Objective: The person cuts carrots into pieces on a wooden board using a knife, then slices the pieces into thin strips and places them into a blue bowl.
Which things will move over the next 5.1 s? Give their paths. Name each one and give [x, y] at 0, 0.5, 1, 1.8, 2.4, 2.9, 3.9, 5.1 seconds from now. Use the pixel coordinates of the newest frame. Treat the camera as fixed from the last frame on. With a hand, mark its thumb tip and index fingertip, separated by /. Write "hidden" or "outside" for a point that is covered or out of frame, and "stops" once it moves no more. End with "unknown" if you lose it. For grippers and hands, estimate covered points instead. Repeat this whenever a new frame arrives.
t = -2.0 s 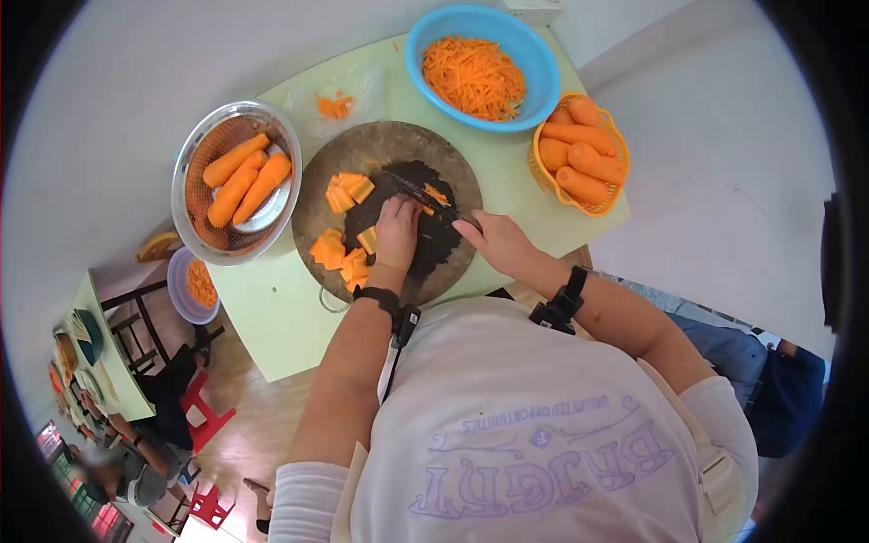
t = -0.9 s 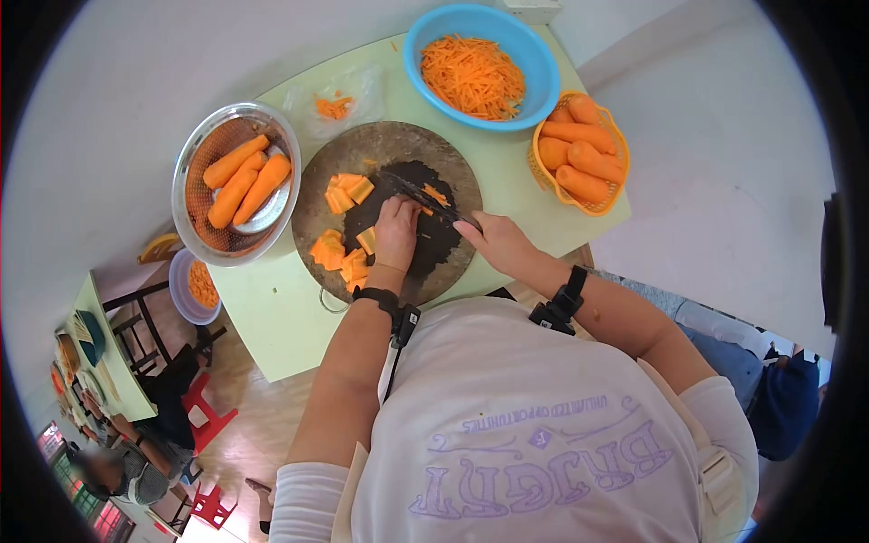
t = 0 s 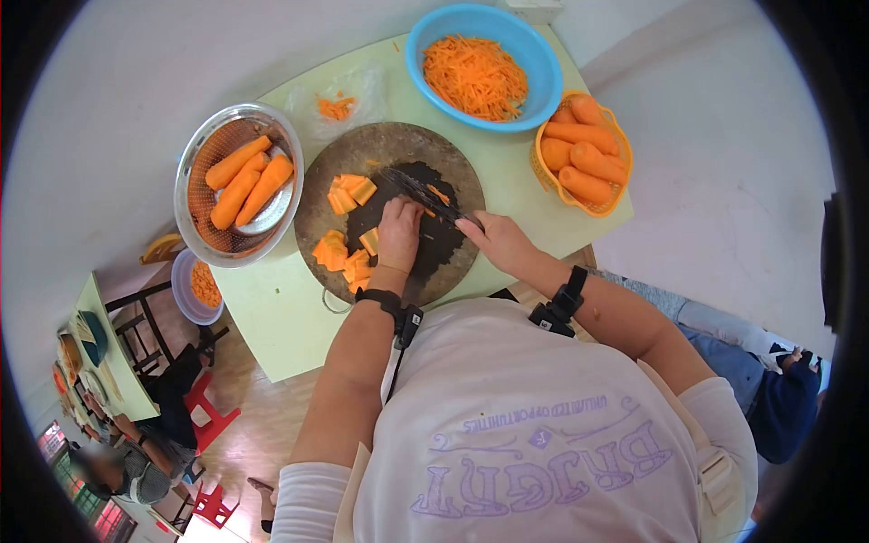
dark-bladed kitchen knife: [428, 197] [425, 197] [427, 199] [425, 198] [430, 192] [436, 189] [446, 183] [432, 200]
left hand: [420, 211]/[418, 206] [420, 211]/[419, 205] [418, 211]/[417, 207] [420, 212]/[418, 207] [388, 214]/[385, 212] [319, 297]/[324, 292] [325, 290]/[329, 284] [412, 209]/[410, 205]

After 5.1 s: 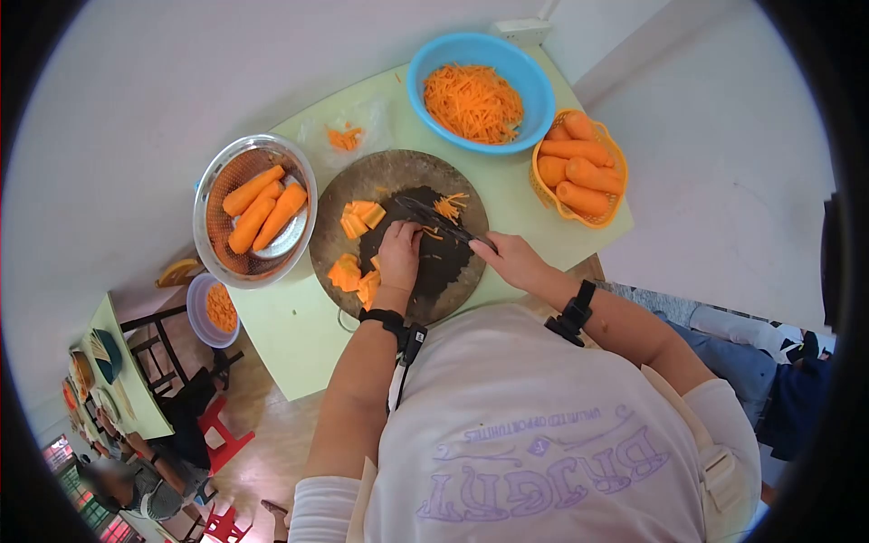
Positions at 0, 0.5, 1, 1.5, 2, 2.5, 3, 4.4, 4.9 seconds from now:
dark-bladed kitchen knife: [437, 221] [448, 214] [445, 217] [448, 225] [444, 222] [443, 222] [476, 207] [453, 218] [453, 217]
small stack of carrot slices: [376, 262] [376, 262] [376, 262] [376, 262] [376, 262] [376, 262] [376, 262] [382, 263] [350, 227]
left hand: [420, 231]/[418, 227] [420, 226]/[418, 220] [421, 225]/[419, 220] [420, 227]/[421, 221] [419, 229]/[423, 222] [418, 230]/[422, 222] [431, 236]/[424, 223] [377, 265]/[370, 256] [351, 234]/[346, 220]
right hand: [473, 244]/[490, 255] [480, 237]/[495, 248] [475, 238]/[494, 249] [481, 244]/[497, 253] [475, 239]/[496, 250] [474, 241]/[498, 247] [504, 234]/[515, 244] [488, 240]/[501, 249] [488, 240]/[501, 250]

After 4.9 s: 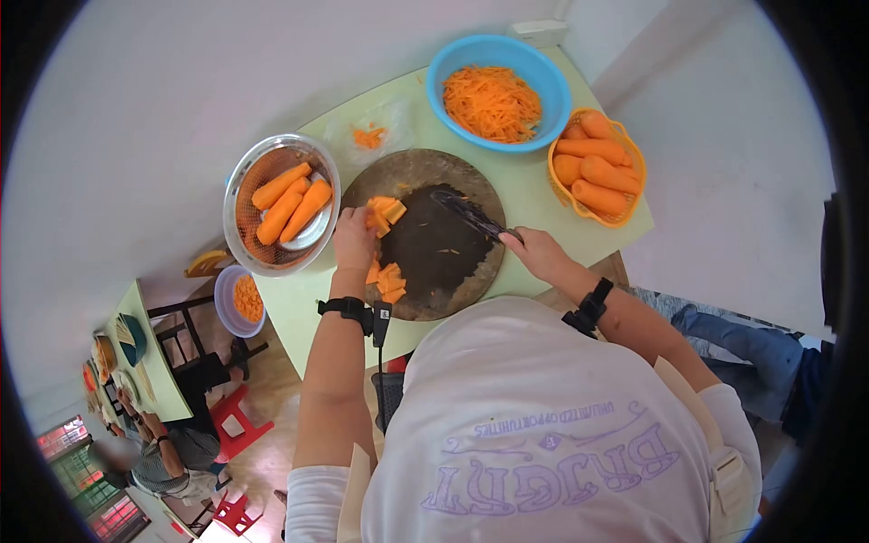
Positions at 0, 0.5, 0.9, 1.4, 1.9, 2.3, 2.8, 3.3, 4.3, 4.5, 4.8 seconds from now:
small stack of carrot slices: [372, 221] [374, 225] [390, 232] [454, 229] stops
left hand: [373, 228]/[369, 215] [374, 231]/[368, 219] [393, 238]/[385, 228] [455, 235]/[442, 222] [457, 240]/[449, 226] [451, 232]/[453, 227] stops

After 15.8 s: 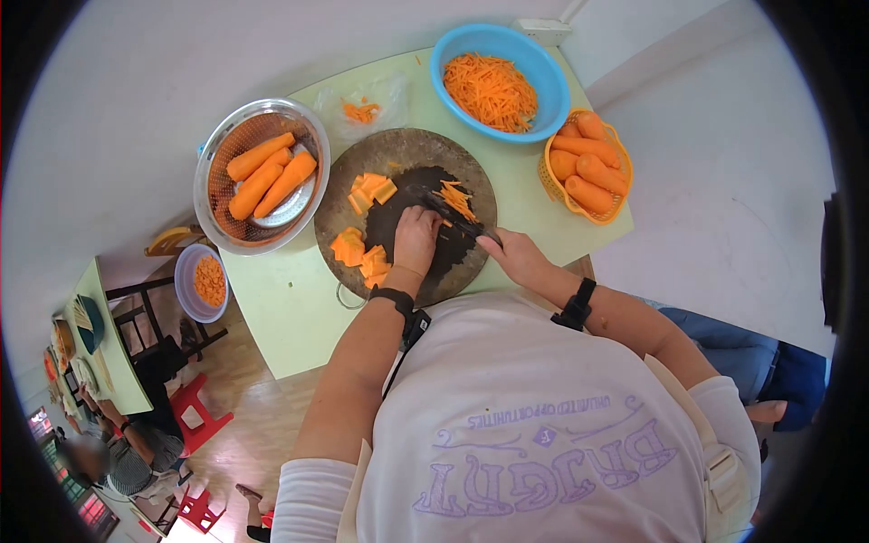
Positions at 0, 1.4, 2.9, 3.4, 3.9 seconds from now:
dark-bladed kitchen knife: [455, 217] [452, 221] [452, 221] [459, 206] [483, 204]
small stack of carrot slices: [445, 223] [445, 222] [445, 222] [445, 219] [456, 203]
left hand: [438, 221]/[435, 217] [436, 221]/[433, 219] [434, 221]/[432, 218] [435, 220]/[433, 216] [432, 204]/[425, 196]
right hand: [479, 240]/[495, 247] [477, 247]/[495, 247] [478, 245]/[494, 244] [485, 234]/[497, 240] [502, 229]/[513, 234]

